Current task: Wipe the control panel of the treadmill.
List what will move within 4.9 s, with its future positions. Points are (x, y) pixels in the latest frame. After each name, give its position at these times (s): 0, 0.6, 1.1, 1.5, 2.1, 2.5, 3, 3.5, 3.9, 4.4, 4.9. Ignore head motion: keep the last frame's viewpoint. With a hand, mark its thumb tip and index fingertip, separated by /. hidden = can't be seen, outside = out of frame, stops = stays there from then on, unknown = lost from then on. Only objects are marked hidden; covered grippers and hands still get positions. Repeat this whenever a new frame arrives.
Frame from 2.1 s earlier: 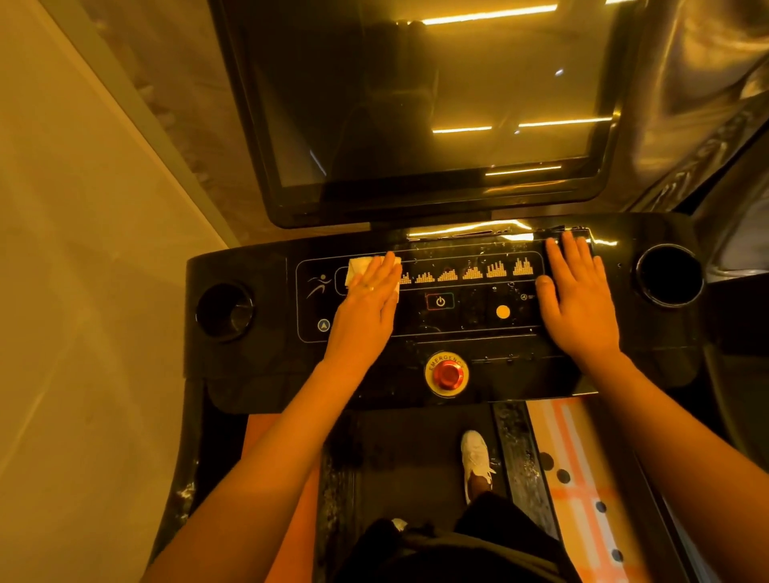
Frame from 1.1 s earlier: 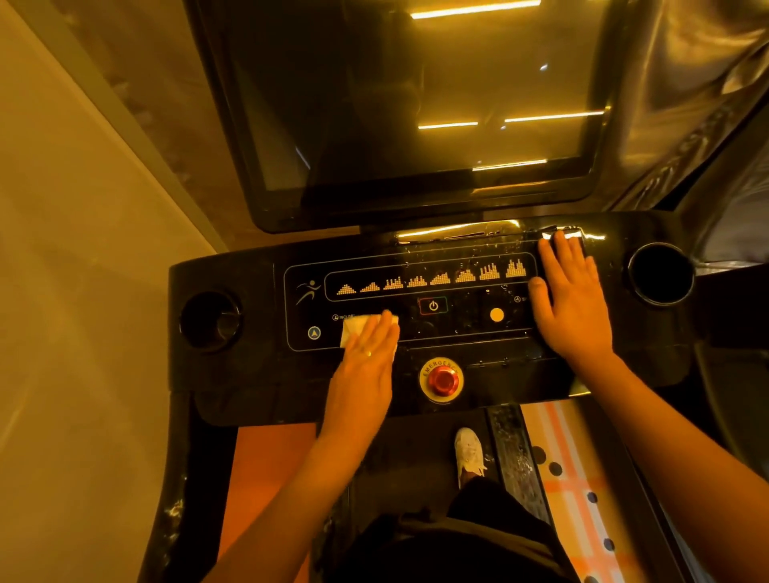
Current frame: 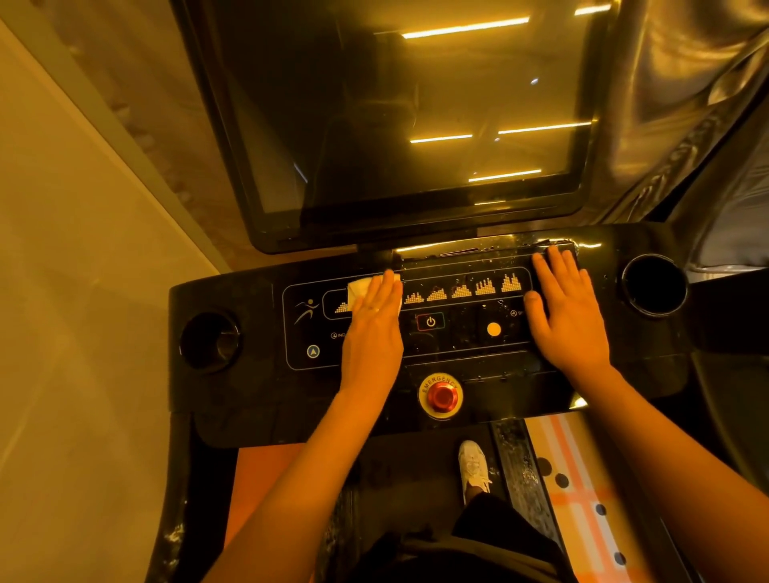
small folded white wipe: (371, 293) (376, 349) (379, 370) (380, 297) (379, 272) (380, 307) (382, 331) (388, 359) (389, 372) (380, 282) (385, 273)
left hand: (392, 314)/(392, 274) (395, 374)/(395, 331) (401, 394)/(401, 353) (399, 316)/(399, 274) (400, 289)/(399, 248) (402, 327)/(401, 285) (403, 352)/(400, 311) (412, 390)/(409, 343) (414, 396)/(410, 354) (395, 297)/(397, 258) (413, 284)/(408, 256)

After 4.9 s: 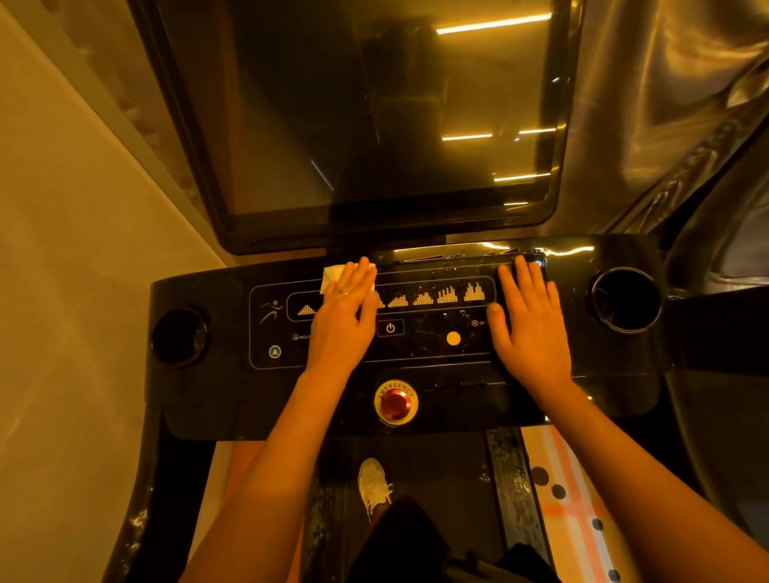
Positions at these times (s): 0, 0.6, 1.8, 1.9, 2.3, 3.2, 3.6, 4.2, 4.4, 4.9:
small folded white wipe: (346, 279) (349, 270) (356, 355) (355, 349) (356, 365) (359, 271) (359, 296) (360, 335) (364, 375) (369, 300)
left hand: (373, 291)/(371, 262) (372, 283)/(372, 250) (372, 378)/(376, 332) (371, 369)/(375, 324) (373, 386)/(375, 342) (374, 290)/(378, 250) (374, 314)/(376, 274) (377, 352)/(381, 309) (383, 393)/(385, 351) (402, 308)/(392, 278)

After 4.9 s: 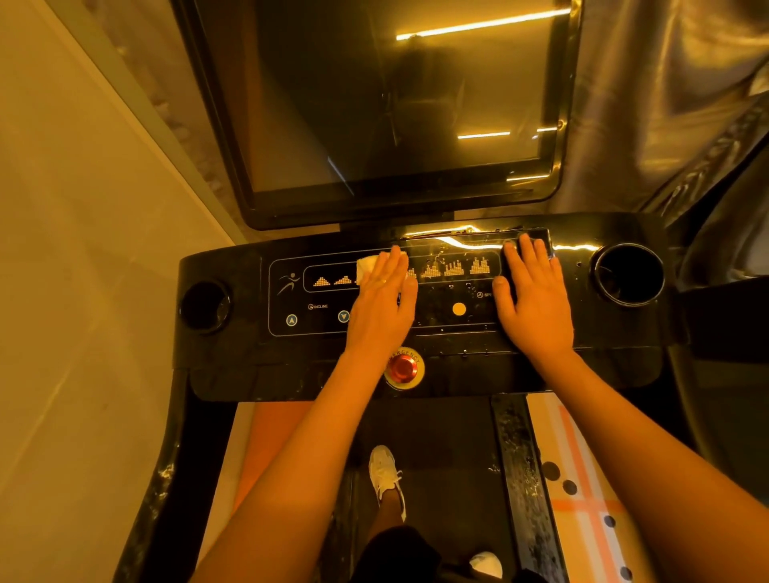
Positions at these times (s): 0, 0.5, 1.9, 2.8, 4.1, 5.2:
small folded white wipe: (380, 270) (381, 259) (385, 275) (395, 331) (397, 273) (400, 299)
left hand: (410, 277)/(402, 251) (404, 265)/(400, 239) (396, 290)/(401, 251) (409, 348)/(414, 309) (412, 284)/(413, 244) (415, 316)/(417, 278)

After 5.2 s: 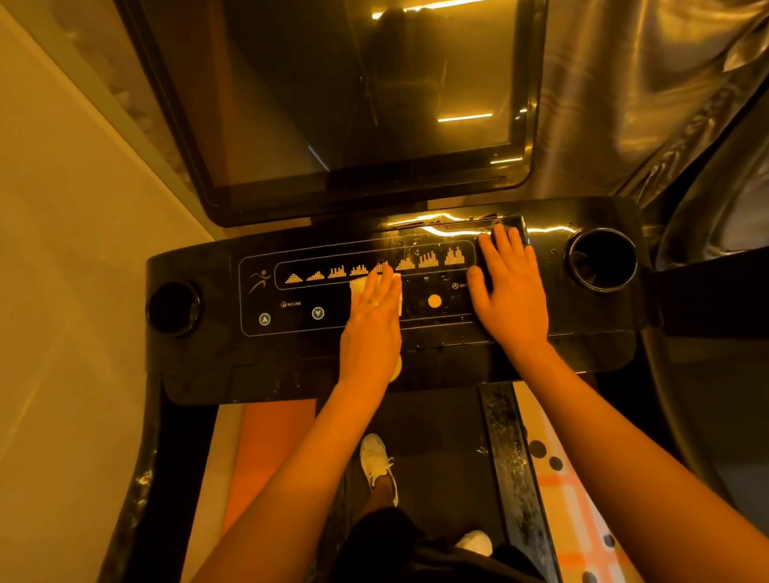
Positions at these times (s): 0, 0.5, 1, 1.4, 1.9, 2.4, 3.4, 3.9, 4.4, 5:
small folded white wipe: (375, 293) (381, 323) (391, 310) (380, 266) (379, 264) (379, 240) (390, 258) (394, 284) (402, 263) (401, 224)
left hand: (391, 310)/(391, 271) (397, 344)/(399, 303) (408, 326)/(407, 284) (400, 276)/(396, 240) (302, 273)/(301, 242) (303, 273)/(301, 241) (335, 273)/(342, 240) stops
right hand: (474, 265)/(486, 232) (476, 264)/(485, 232) (476, 265)/(486, 233) (475, 265)/(484, 234) (349, 302)/(379, 259) (345, 268)/(382, 227) (357, 284)/(394, 246) (363, 306)/(400, 271) (373, 278)/(412, 247) (374, 240)/(403, 210)

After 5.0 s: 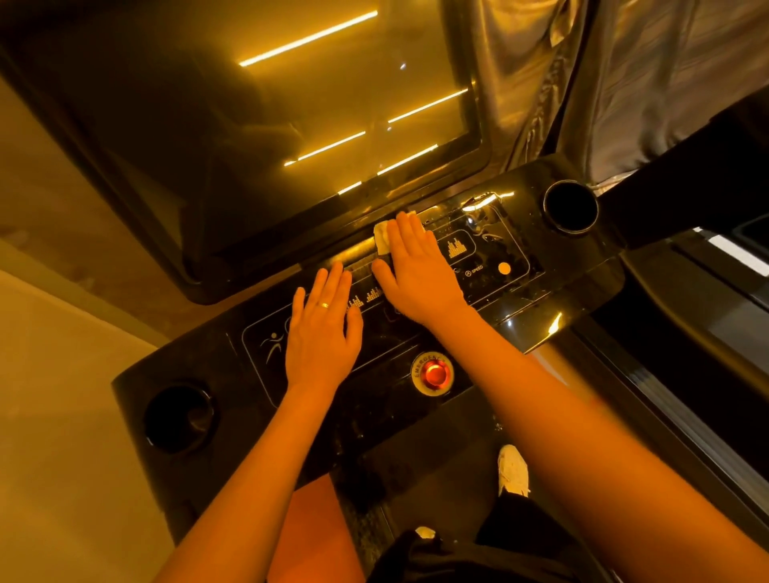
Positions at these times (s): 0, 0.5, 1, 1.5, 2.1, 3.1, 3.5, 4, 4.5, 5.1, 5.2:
small folded white wipe: (396, 236) (408, 257) (419, 268) (433, 283) (427, 278) (444, 285) (443, 281) (441, 262) (424, 232) (443, 274) (447, 278)
left hand: (350, 305)/(342, 272) (351, 305)/(342, 272) (351, 306)/(342, 272) (351, 304)/(342, 272) (353, 304)/(343, 272) (378, 289)/(361, 255) stops
right hand: (378, 259)/(391, 222) (390, 283)/(405, 241) (400, 295)/(416, 253) (414, 315)/(433, 268) (406, 306)/(424, 261) (429, 312)/(437, 266) (433, 308)/(437, 265) (433, 289)/(435, 249) (417, 252)/(419, 217) (439, 297)/(438, 258) (443, 303)/(442, 263)

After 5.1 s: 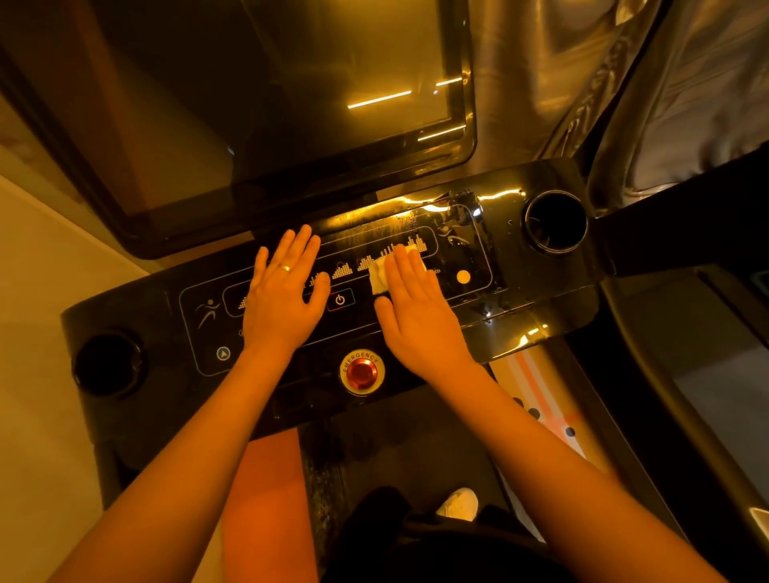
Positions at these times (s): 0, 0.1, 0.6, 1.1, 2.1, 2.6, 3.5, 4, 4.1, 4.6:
small folded white wipe: (394, 272) (397, 277) (398, 259) (396, 226) (422, 307) (415, 249) (418, 245) (431, 290) (423, 258) (432, 261)
left hand: (322, 271)/(312, 234) (322, 271)/(312, 234) (322, 270)/(312, 235) (322, 271)/(312, 235) (322, 270)/(312, 235) (322, 270)/(312, 234) (323, 271)/(313, 234) (372, 259)/(367, 223) stops
right hand: (384, 295)/(394, 253) (386, 303)/(396, 259) (384, 287)/(398, 243) (383, 245)/(397, 206) (407, 336)/(419, 288) (400, 271)/(414, 228) (402, 272)/(420, 229) (416, 322)/(431, 273) (409, 286)/(424, 241) (417, 286)/(430, 243)

